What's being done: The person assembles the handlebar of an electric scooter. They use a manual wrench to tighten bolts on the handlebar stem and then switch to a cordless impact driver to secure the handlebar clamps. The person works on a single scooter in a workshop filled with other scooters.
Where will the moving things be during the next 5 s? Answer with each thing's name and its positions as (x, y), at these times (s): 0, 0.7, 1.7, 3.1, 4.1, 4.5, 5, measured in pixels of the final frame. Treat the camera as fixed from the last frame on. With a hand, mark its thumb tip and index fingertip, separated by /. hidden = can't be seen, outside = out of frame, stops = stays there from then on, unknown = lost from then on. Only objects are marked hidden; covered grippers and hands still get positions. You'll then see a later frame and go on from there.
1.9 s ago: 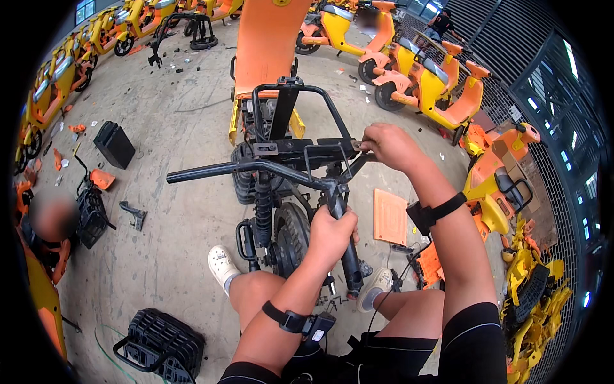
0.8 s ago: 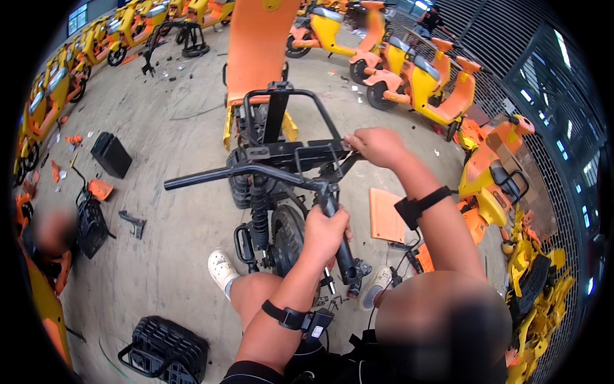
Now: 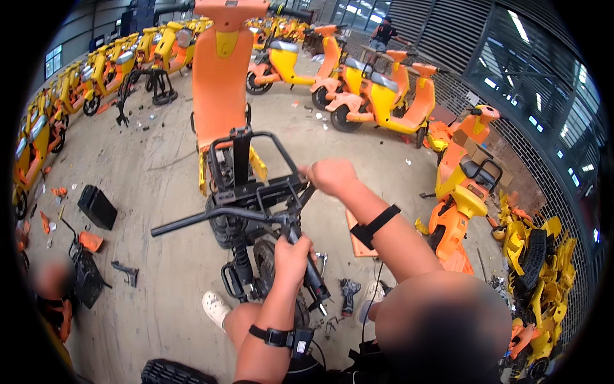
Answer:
right hand: (303, 170)/(322, 181) (320, 174)/(318, 172) (318, 173)/(323, 170) (315, 176)/(320, 171) (314, 174)/(320, 173) stops

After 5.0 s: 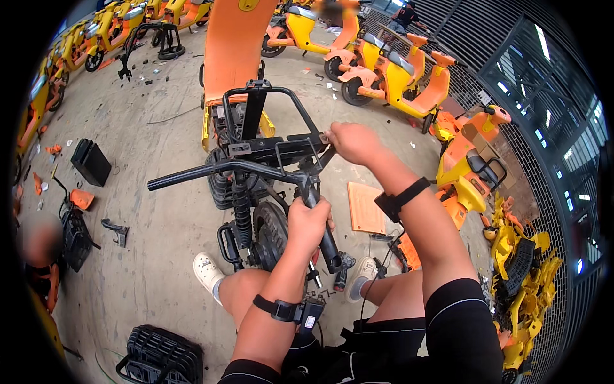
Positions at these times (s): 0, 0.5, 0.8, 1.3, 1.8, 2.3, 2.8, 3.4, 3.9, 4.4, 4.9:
black scooter handlebar with stem: (305, 180) (304, 180) (304, 180) (302, 179) (305, 180) (316, 188) (310, 183) (309, 181) (299, 181) (299, 180) (304, 178)
cordless impact driver: (344, 268) (344, 268) (344, 268) (344, 268) (344, 268) (344, 268) (344, 268) (344, 268) (344, 262) (428, 194) (388, 135)
left hand: (327, 202)/(325, 203) (328, 202)/(325, 202) (327, 200)/(327, 204) (321, 199)/(320, 202) (315, 195)/(314, 196) (316, 195)/(315, 193) (312, 196)/(306, 193) (311, 196)/(304, 194) (311, 203)/(306, 202) (321, 204)/(318, 204) (325, 204)/(324, 206)
right hand: (331, 132)/(339, 136) (340, 133)/(341, 131) (362, 130)/(369, 140) (385, 196)/(381, 198) (332, 277)/(332, 280) (295, 311)/(296, 314) (288, 309)/(288, 317) (336, 280)/(348, 282) (340, 260)/(336, 264) (417, 194)/(414, 179) (385, 153)/(375, 141)

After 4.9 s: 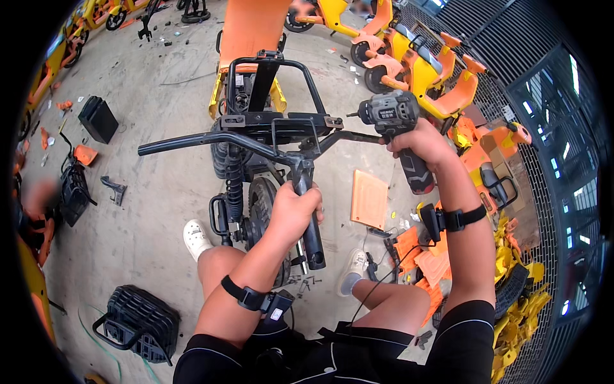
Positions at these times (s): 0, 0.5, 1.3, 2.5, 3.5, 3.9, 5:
cordless impact driver: (400, 130) (390, 118) (383, 107) (380, 103) stops
right hand: (394, 149)/(386, 134) (391, 138)/(382, 126) (386, 131)/(381, 127) (391, 120)/(377, 118) (393, 126)/(383, 124) stops

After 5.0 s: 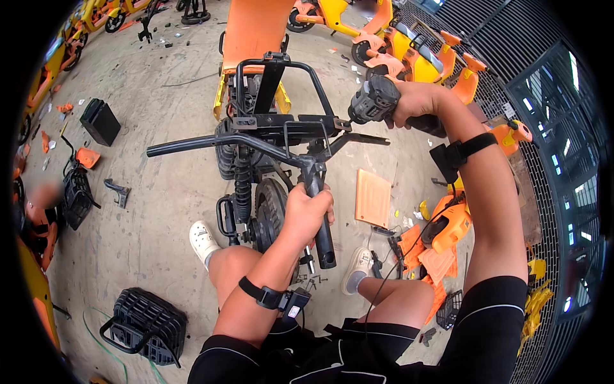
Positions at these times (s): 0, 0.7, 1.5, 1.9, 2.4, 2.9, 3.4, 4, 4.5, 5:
cordless impact driver: (387, 106) (387, 104) (381, 146) (376, 140) (382, 157) (374, 120) (355, 111) (358, 110) (365, 118) (362, 118)
left hand: (329, 194)/(328, 193) (330, 192)/(328, 190) (327, 181)/(324, 193) (325, 183)/(322, 196) (321, 180)/(315, 192) (324, 181)/(318, 193) (327, 181)/(321, 190) (331, 182)/(327, 192) (325, 182)/(321, 191) (327, 182)/(323, 192)
right hand: (398, 125)/(391, 123) (401, 125)/(386, 120) (369, 150)/(368, 133) (368, 143)/(365, 126) (374, 159)/(371, 142) (358, 134)/(374, 115) (346, 131)/(360, 101) (346, 126)/(358, 107) (349, 128)/(359, 116) (347, 131)/(357, 116)

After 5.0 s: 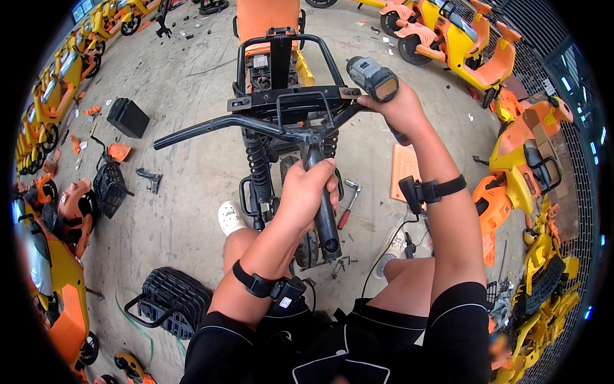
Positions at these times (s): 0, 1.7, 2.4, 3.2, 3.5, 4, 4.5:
cordless impact driver: (377, 86) (422, 165) (415, 163) (438, 162) (433, 166) stops
left hand: (332, 160)/(329, 171) (334, 161)/(331, 174) (332, 158)/(329, 169) (316, 146)/(324, 161) (315, 143)/(323, 160) (311, 147)/(321, 163) (310, 146)/(320, 162)
right hand: (360, 102)/(372, 85) (407, 166)/(408, 149) (403, 161)/(402, 147) (428, 156)/(427, 144) (421, 163)/(421, 149) stops

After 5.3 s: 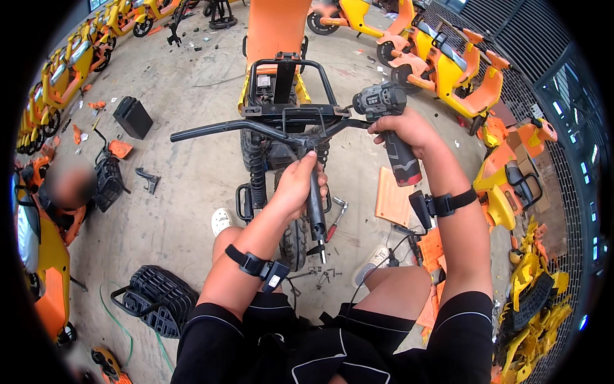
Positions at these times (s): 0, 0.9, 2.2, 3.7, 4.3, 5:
black scooter handlebar with stem: (309, 143) hidden (315, 148) (319, 149) (321, 142) (319, 151)
cordless impact driver: (389, 118) (381, 110) (381, 105) (362, 100) (368, 92) (401, 116)
right hand: (376, 127)/(374, 123) (373, 123)/(375, 121) (372, 118)/(373, 117) (333, 87)/(345, 96) (347, 89)/(353, 95) (389, 123)/(385, 116)

